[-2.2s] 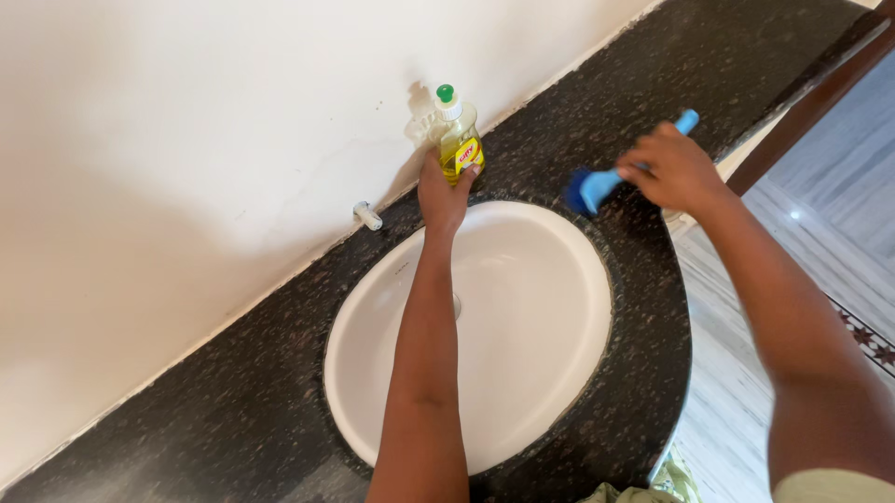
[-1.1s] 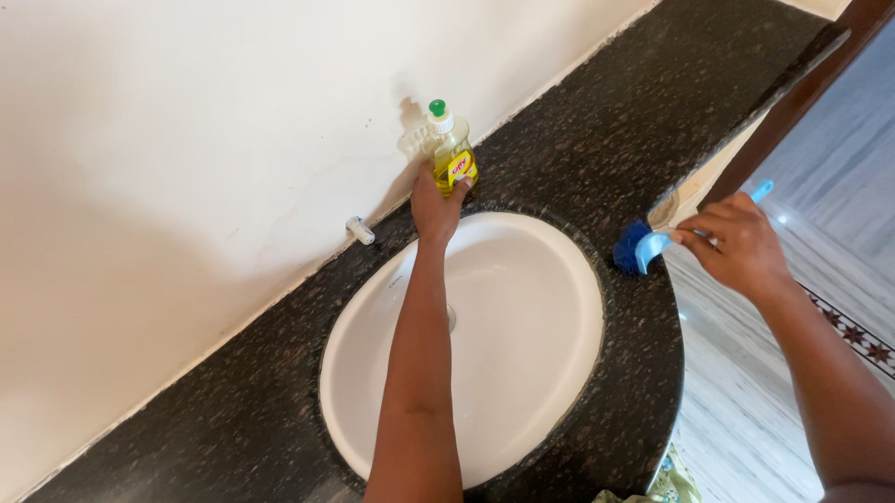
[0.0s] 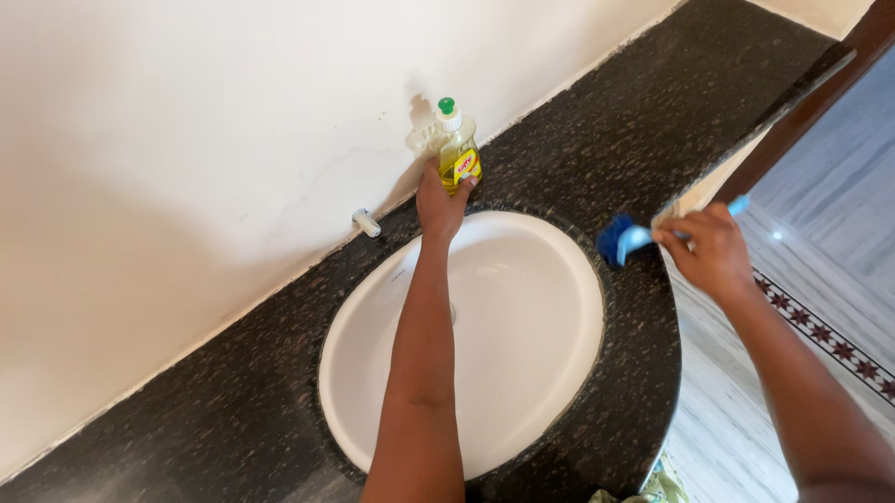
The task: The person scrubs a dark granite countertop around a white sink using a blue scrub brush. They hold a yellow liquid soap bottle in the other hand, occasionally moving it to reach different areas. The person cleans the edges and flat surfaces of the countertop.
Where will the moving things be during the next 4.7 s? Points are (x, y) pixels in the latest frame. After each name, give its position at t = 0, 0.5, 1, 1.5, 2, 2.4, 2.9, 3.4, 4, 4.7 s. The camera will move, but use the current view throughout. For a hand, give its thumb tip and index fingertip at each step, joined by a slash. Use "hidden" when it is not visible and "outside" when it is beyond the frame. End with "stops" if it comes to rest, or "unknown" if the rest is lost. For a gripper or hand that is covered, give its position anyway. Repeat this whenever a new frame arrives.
blue scrub brush: (632, 239) (541, 139) (640, 250) (636, 185) (650, 231) (653, 271) (659, 263) (654, 289) (616, 202) (626, 280)
yellow liquid soap bottle: (457, 154) (460, 147) (464, 148) (552, 158) (559, 163) stops
left hand: (474, 178)/(439, 156) (475, 175)/(442, 153) (479, 172)/(445, 150) (561, 191)/(532, 165) (595, 252)/(562, 205) (591, 373)/(565, 323) (578, 399)/(566, 356) (586, 418)/(574, 363) (580, 401)/(551, 343) (515, 349)/(514, 344)
right hand: (652, 235)/(660, 230) (559, 132)/(568, 132) (663, 247)/(674, 244) (657, 181)/(669, 186) (678, 228)/(691, 226) (682, 277)/(697, 276) (686, 268)/(692, 265) (688, 308)/(682, 293) (637, 215)/(642, 212) (656, 290)/(652, 286)

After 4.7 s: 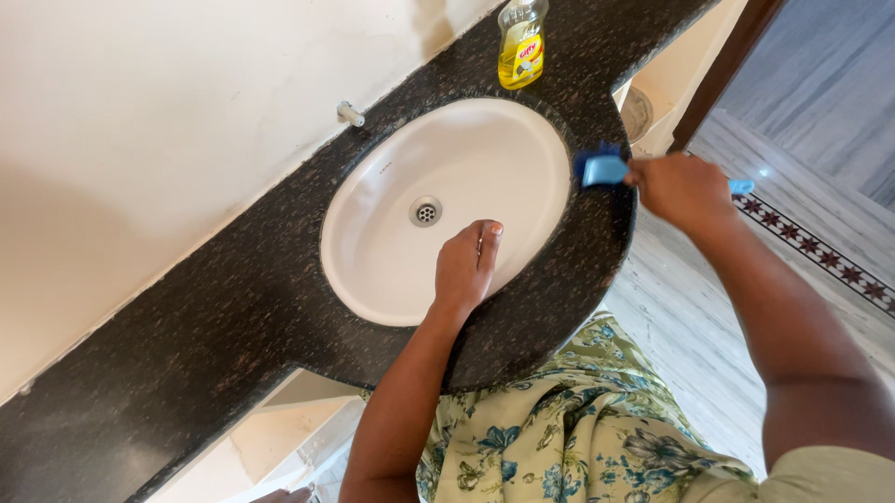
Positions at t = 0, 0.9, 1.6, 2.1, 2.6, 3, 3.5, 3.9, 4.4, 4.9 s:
blue scrub brush: (604, 170) (620, 162) (443, 342) (622, 249) (411, 328) (615, 241) (387, 345) (559, 374) (305, 345) (443, 368)
left hand: (497, 223)/(497, 228) (508, 294)/(488, 286) (401, 319)/(403, 319) (411, 325)/(409, 331) (353, 324)/(368, 315) (391, 317)/(394, 324) (347, 317)/(371, 307) (351, 331)/(373, 318) (267, 380)/(281, 350) (276, 360)/(281, 341)
right hand: (631, 175)/(628, 176) (644, 170)/(642, 163) (483, 324)/(462, 321) (644, 252)/(633, 237) (438, 317)/(438, 310) (639, 249)/(618, 238) (420, 333)/(415, 334) (567, 346)/(567, 347) (336, 328)/(340, 327) (464, 338)/(451, 344)

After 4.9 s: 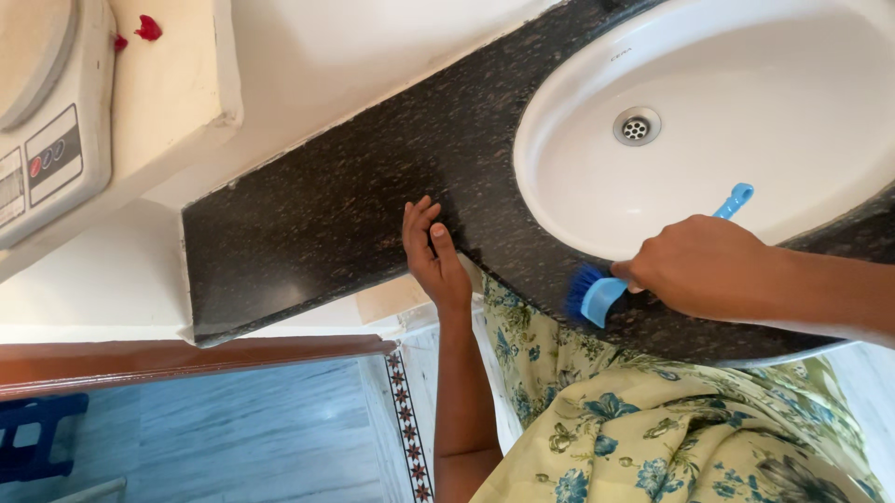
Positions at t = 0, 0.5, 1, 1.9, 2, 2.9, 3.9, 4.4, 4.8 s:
blue scrub brush: (601, 296) (505, 221) (506, 150) (464, 188) (461, 121) (477, 234) (490, 144) (422, 116) (475, 102)
left hand: (434, 224)/(438, 207) (440, 191)/(436, 174) (444, 193)/(440, 174) (410, 225)/(424, 184) (411, 225)/(421, 186) (386, 255)/(407, 202) (476, 216)/(471, 182) (417, 167)/(418, 142) (451, 141)/(449, 116)
right hand: (645, 275)/(618, 275) (540, 211)/(537, 210) (540, 148)/(528, 143) (506, 178)/(498, 177) (495, 120)/(499, 120) (503, 207)/(496, 210) (513, 222)/(485, 197) (601, 219)/(582, 200) (611, 214)/(589, 198)

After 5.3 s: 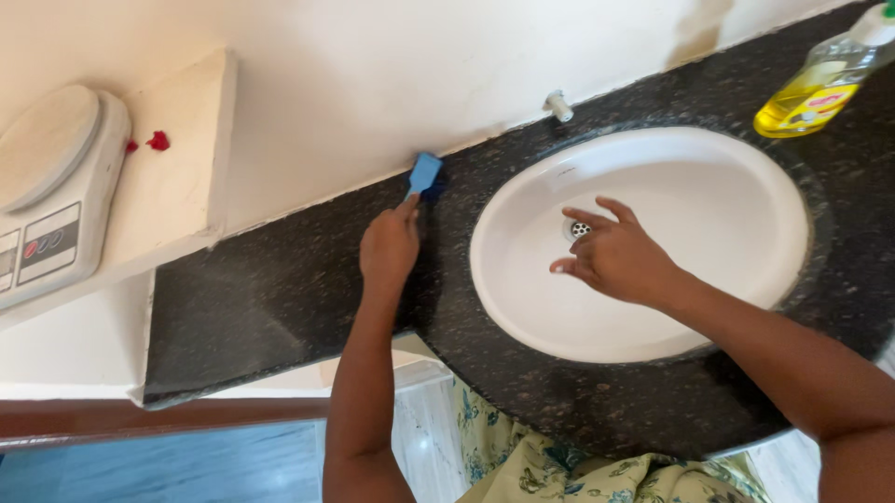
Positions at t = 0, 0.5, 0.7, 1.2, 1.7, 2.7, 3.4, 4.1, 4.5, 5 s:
blue scrub brush: (424, 175) (369, 211) (434, 174) (403, 184) (446, 149) (444, 154) (406, 184) (377, 181) (508, 124) (320, 210)
yellow liquid soap bottle: (817, 89) (817, 89) (817, 89) (834, 69) (615, 181) (595, 197) (573, 212) (568, 231) (575, 219) (571, 216)
left hand: (416, 213)/(416, 194) (356, 242)/(354, 226) (420, 204)/(419, 188) (391, 213)/(388, 198) (434, 183)/(433, 168) (437, 187)/(433, 171) (403, 221)/(400, 205) (375, 213)/(373, 200) (498, 163)/(497, 144) (328, 239)/(326, 225)
right hand: (564, 275)/(590, 277) (711, 112)/(720, 138) (878, 36)/outside (784, 77)/(827, 47) (610, 214)/(600, 169) (597, 214)/(584, 180) (580, 223)/(557, 212) (571, 239)/(541, 238) (582, 228)/(550, 224) (576, 228)/(548, 219)

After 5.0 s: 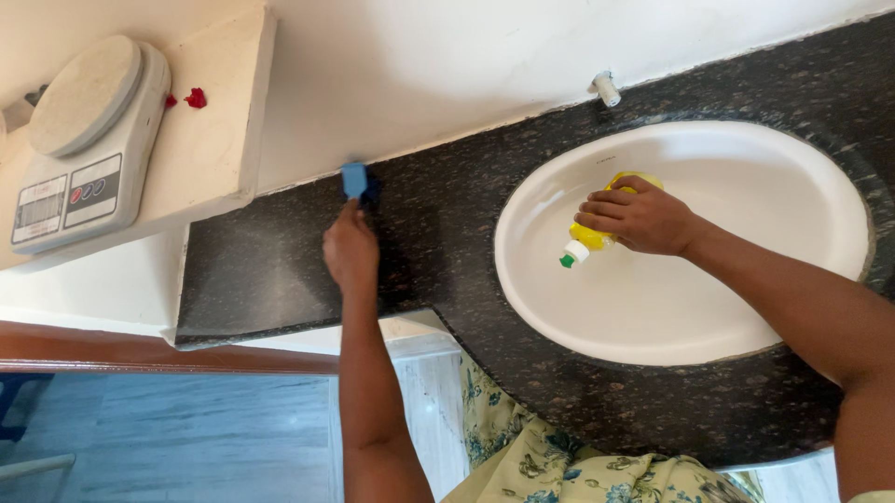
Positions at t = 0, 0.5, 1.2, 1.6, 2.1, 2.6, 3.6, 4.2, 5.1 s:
blue scrub brush: (355, 182) (328, 213) (347, 224) (382, 258) (395, 272) (431, 277) (300, 307) (245, 299) (293, 288)
left hand: (360, 210)/(359, 196) (331, 243)/(329, 228) (346, 258)/(344, 242) (376, 303)/(375, 282) (385, 323)/(386, 302) (420, 325)/(420, 302) (308, 354)/(303, 333) (253, 329)/(247, 315) (299, 333)/(296, 316)

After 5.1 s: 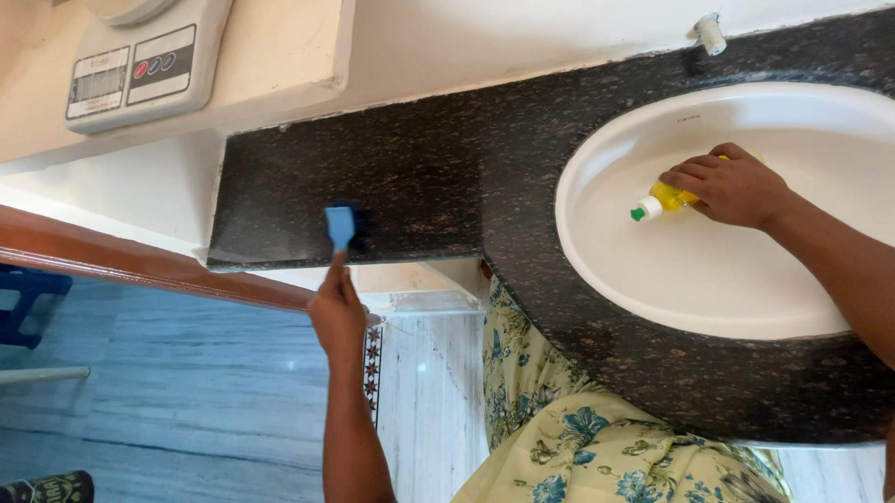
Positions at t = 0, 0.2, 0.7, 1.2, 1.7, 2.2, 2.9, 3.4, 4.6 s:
blue scrub brush: (341, 228) (359, 237) (244, 235) (277, 225) (370, 216) (225, 234) (229, 203) (229, 203) (384, 176)
yellow liquid soap bottle: (681, 187) (683, 190) (686, 191) (686, 194) (603, 176) (421, 191) (454, 171) stops
left hand: (344, 274)/(341, 256) (352, 285)/(351, 266) (255, 264)/(249, 250) (279, 261)/(273, 245) (353, 261)/(353, 242) (229, 264)/(226, 248) (234, 232)/(233, 218) (230, 235)/(230, 217) (368, 217)/(372, 196)
right hand: (690, 206)/(664, 176) (692, 210)/(668, 178) (694, 210)/(669, 180) (693, 212)/(669, 184) (597, 207)/(576, 158) (413, 217)/(407, 175) (444, 194)/(444, 158) stops

